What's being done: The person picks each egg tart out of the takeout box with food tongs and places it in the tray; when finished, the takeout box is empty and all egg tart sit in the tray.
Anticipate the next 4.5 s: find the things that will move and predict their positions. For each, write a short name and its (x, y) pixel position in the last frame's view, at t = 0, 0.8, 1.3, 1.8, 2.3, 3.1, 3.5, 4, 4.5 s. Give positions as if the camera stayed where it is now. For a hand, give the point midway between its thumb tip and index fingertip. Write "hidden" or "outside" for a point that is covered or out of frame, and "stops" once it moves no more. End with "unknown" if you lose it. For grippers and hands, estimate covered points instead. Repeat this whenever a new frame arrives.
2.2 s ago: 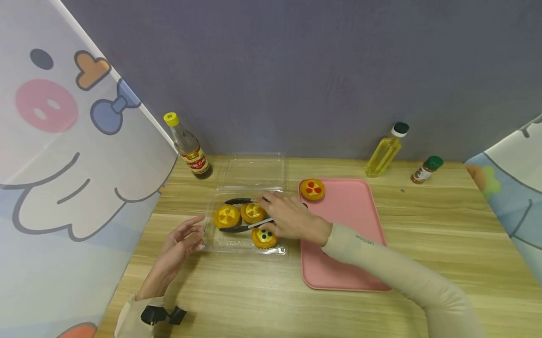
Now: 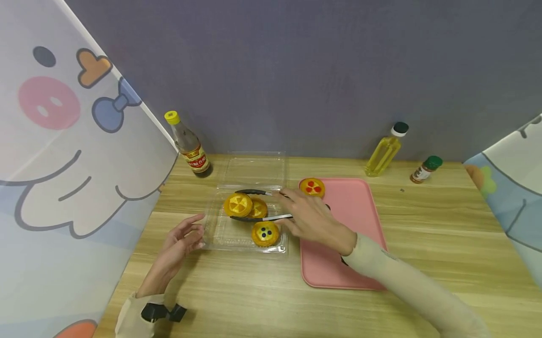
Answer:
black-tipped metal food tongs: (276, 207) (319, 202) (336, 200) (351, 201) (368, 200) (384, 204) (383, 204) (383, 202) (374, 200)
egg tart with yellow fruit pieces: (238, 206) (280, 193) (296, 188) (312, 187) (328, 186) (345, 188) stops
right hand: (272, 211) (318, 206) (336, 206) (353, 207) (370, 206) (387, 208) (387, 208) (387, 207) (377, 205)

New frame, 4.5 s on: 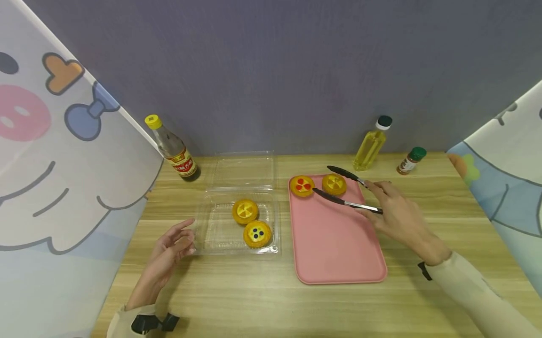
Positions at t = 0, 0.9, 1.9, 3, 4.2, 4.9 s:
black-tipped metal food tongs: (363, 195) (326, 195) (292, 205) (281, 209) (271, 211) (269, 211)
right hand: (366, 199) (329, 202) (290, 210) (279, 214) (268, 216) (265, 216)

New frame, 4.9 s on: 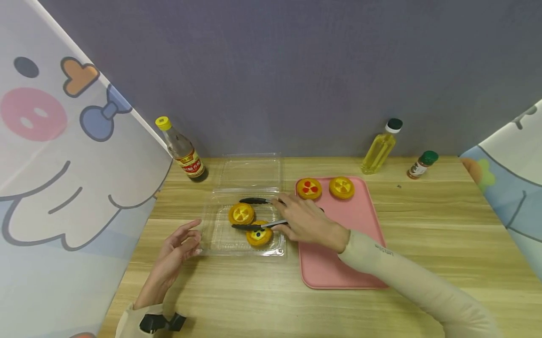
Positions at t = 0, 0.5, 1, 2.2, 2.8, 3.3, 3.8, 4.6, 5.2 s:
black-tipped metal food tongs: (274, 213) (273, 213) (273, 213) (293, 209) (314, 210) (330, 211) (346, 218) (349, 227) (350, 226)
egg tart with yellow fruit pieces: (242, 215) (241, 215) (239, 214) (256, 204) (275, 201) (292, 202) (305, 208) (309, 218) (306, 219)
right hand: (270, 217) (269, 218) (269, 217) (294, 214) (315, 216) (334, 220) (350, 227) (352, 235) (352, 234)

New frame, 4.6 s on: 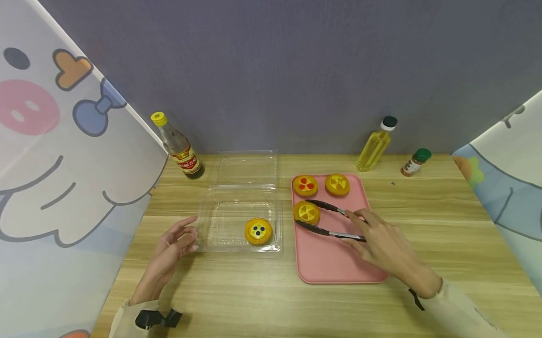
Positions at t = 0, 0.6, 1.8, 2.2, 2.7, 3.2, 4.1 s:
black-tipped metal food tongs: (345, 223) (345, 222) (316, 214) (302, 214) (296, 218) (291, 221) (285, 218)
right hand: (347, 231) (347, 230) (319, 220) (302, 220) (294, 226) (289, 228) (281, 222)

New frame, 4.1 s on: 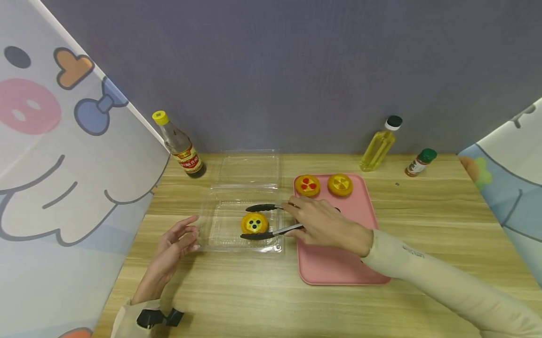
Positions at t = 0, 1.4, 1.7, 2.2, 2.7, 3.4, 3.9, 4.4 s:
black-tipped metal food tongs: (286, 219) (285, 220) (286, 220) (291, 219) (305, 219) (333, 216) (353, 216) (373, 219)
egg tart with three blueberries: (254, 224) (251, 225) (250, 224) (255, 220) (268, 216) (293, 206) (311, 204) (330, 203)
right hand: (282, 223) (282, 226) (283, 226) (291, 225) (308, 225) (335, 223) (355, 223) (375, 226)

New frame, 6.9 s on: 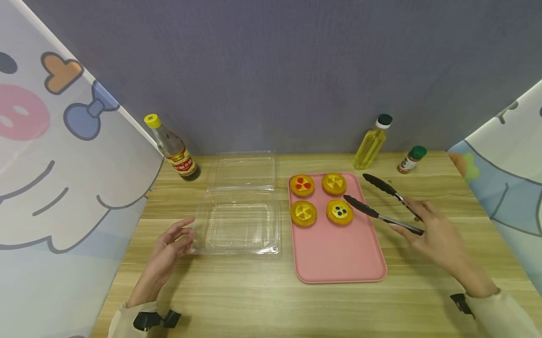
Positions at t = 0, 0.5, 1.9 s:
black-tipped metal food tongs: (401, 212) (410, 207) (405, 214)
right hand: (403, 217) (415, 211) (412, 219)

